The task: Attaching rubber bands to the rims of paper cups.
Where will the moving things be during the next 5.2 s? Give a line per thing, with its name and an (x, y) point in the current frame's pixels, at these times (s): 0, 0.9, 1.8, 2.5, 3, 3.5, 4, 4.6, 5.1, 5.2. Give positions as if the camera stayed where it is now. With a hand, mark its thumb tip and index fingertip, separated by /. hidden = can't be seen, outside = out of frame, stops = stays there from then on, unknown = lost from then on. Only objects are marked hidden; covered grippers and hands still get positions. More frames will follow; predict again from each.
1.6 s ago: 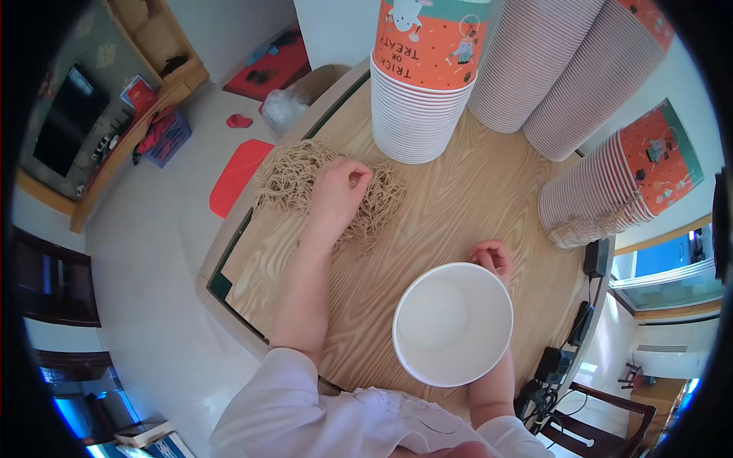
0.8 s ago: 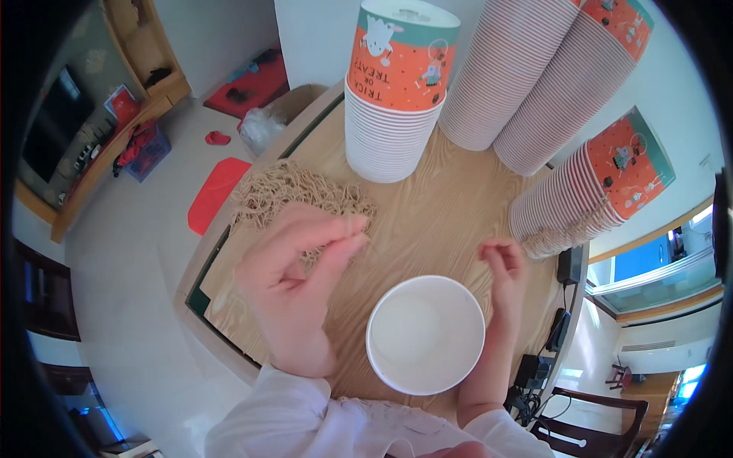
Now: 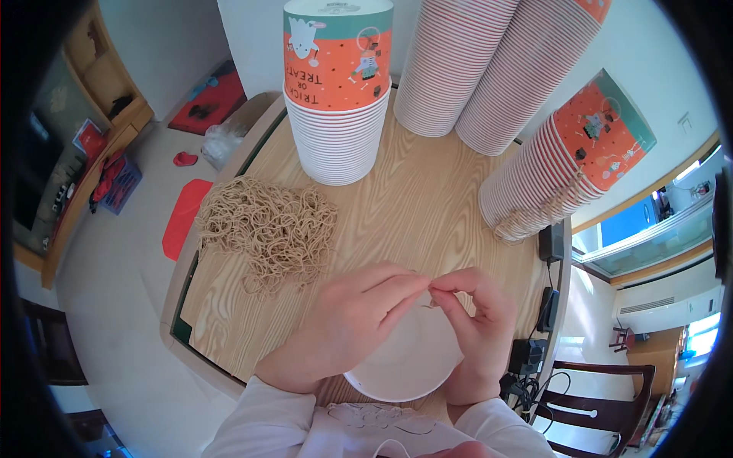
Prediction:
piece of tan twine: (428, 295) (416, 271) (417, 271) (421, 281) (429, 285) (435, 285) (413, 283) stops
left hand: (416, 297)/(430, 280) (394, 277)/(401, 252) (412, 282)/(420, 254) (423, 288)/(421, 280) (423, 291)/(419, 284) (424, 288)/(430, 279) (429, 291)/(427, 283) (427, 290)/(427, 286) (427, 292)/(419, 287) (429, 291)/(419, 289)
right hand: (429, 300)/(439, 282) (448, 279)/(449, 268) (441, 288)/(444, 277) (438, 289)/(446, 270) (436, 293)/(446, 283) (437, 293)/(442, 287) (432, 292)/(446, 283) (430, 293)/(442, 280) stops

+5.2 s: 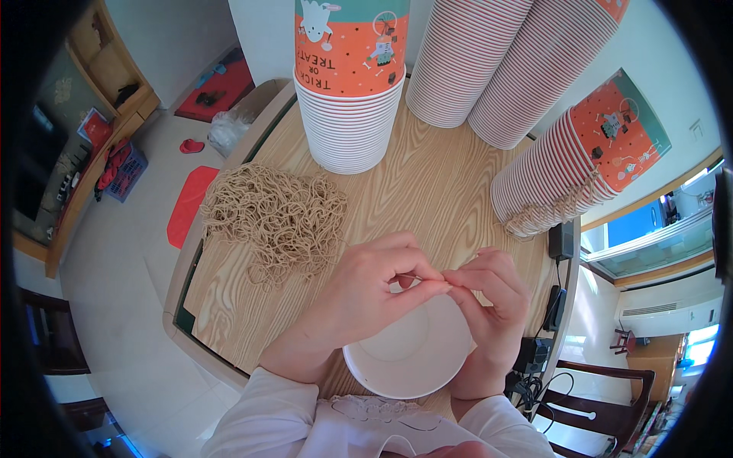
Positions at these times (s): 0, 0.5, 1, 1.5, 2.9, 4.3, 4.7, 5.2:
orange paper cup with white inside: (408, 338) (408, 338) (408, 338) (408, 338) (404, 341) (402, 350) stops
piece of tan twine: (419, 277) (434, 274) (452, 278) (450, 278) hidden hidden (437, 320) (436, 317)
left hand: (441, 287)/(431, 284) (440, 284)/(446, 273) (443, 284)/(451, 272) (445, 286)/(448, 279) (429, 307)/(425, 304) (425, 331)/(430, 327) (426, 329)/(428, 329) (423, 327)/(431, 322)
right hand: (441, 292)/(450, 278) (447, 288)/(456, 280) (447, 286)/(461, 277) (456, 284)/(462, 280) (451, 297)/(451, 292) (453, 310)/(453, 299) (455, 310)/(453, 300) (452, 312)/(447, 301)

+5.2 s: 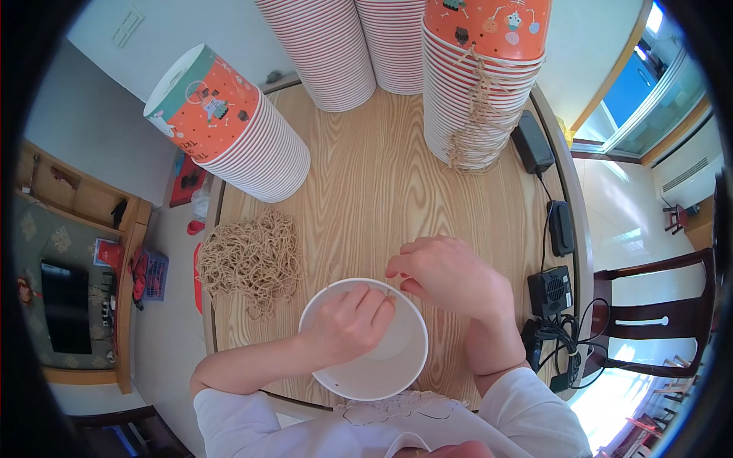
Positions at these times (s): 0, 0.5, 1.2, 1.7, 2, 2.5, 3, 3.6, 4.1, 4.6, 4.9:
piece of tan twine: (389, 297) (390, 296) (380, 291) (382, 292) (381, 291) (382, 291) (378, 289) (376, 288) (379, 280) (377, 270) (376, 264)
left hand: (381, 311)/(384, 304) (379, 312)/(382, 306) (370, 308)/(368, 301) (368, 314)/(372, 301) (369, 314)/(375, 298) (373, 315)/(379, 300) (368, 309)/(371, 298) (372, 299)/(366, 303) (366, 301)/(369, 287) (360, 307)/(363, 295) (364, 301)/(356, 290)
right hand: (408, 286)/(399, 276) (407, 287)/(397, 277) (408, 288)/(398, 276) (407, 288)/(399, 277) (407, 287)/(397, 277) (407, 287)/(397, 276) (406, 286)/(397, 277) (404, 286)/(398, 278) (401, 284)/(391, 275) (386, 286)/(385, 283) (397, 268)/(398, 264)

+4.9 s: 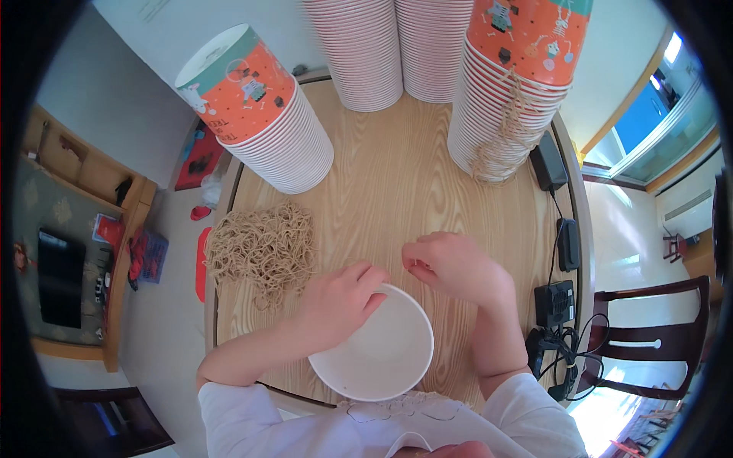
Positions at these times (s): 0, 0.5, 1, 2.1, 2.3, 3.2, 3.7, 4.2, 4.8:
orange paper cup with white inside: (371, 341) (370, 365) (393, 345) (411, 357) stops
piece of tan twine: (396, 263) (396, 319) (379, 292) (412, 294) (412, 292) (408, 287) (416, 291) stops
left hand: (382, 298)/(375, 287) (411, 306)/(409, 310) (376, 272)/(385, 279) (411, 282)/(412, 287) (409, 281)/(410, 285) (407, 284)/(406, 277) (416, 284)/(419, 285) (419, 285)/(423, 284) (419, 290)/(421, 289)
right hand: (415, 269)/(417, 265) (417, 286)/(412, 279) (408, 271)/(408, 260) (408, 274)/(414, 277) (409, 272)/(416, 274) (411, 272)/(417, 272) (415, 271)/(420, 272) (416, 270)/(423, 269) (423, 355)/(412, 336)

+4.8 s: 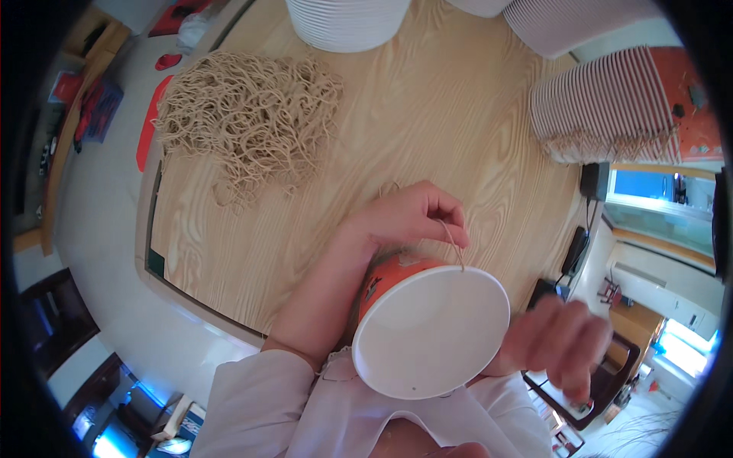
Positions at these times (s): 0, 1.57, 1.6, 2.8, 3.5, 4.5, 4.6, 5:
piece of tan twine: (452, 240) (458, 232) (459, 231) (452, 233) (468, 239) stops
left hand: (457, 245)/(456, 243) (454, 239)/(457, 239) (454, 239)/(458, 238) (447, 241)/(439, 232) (449, 251)/(460, 246) (459, 228)/(462, 233) (460, 228)/(464, 233) (465, 225)/(465, 234)
right hand: (558, 385)/(557, 364) (471, 227)/(473, 214) (471, 228)/(473, 216) (466, 218)/(477, 221) (463, 225)/(472, 216) (458, 238)/(472, 230) stops

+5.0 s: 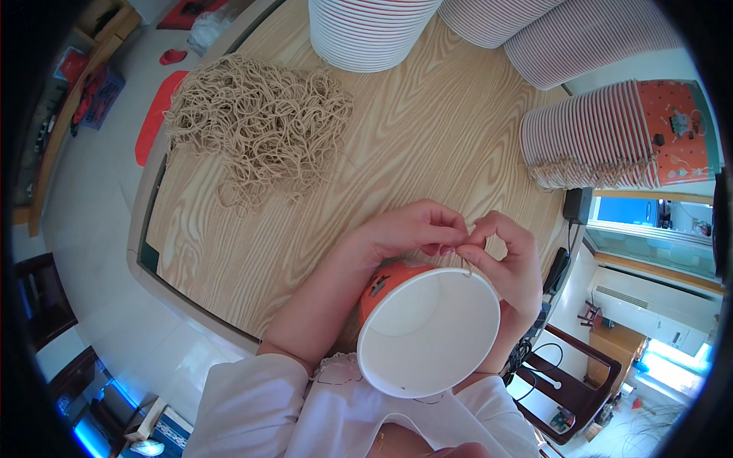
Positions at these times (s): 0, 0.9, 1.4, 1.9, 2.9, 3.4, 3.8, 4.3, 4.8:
left hand: (462, 241)/(461, 249) (453, 252)/(460, 249) (452, 253)/(455, 250) (452, 252)/(458, 246) (453, 242)/(457, 240) (447, 244)/(450, 242) (450, 265)/(468, 250) (446, 260)/(451, 254) (448, 241)/(455, 242)
right hand: (457, 252)/(470, 245) (465, 248)/(471, 232) (465, 248)/(467, 237) (466, 248)/(467, 238) (459, 258)/(455, 240) (467, 274)/(462, 265) (466, 271)/(459, 263) (469, 269)/(464, 259) (465, 258)/(467, 249)

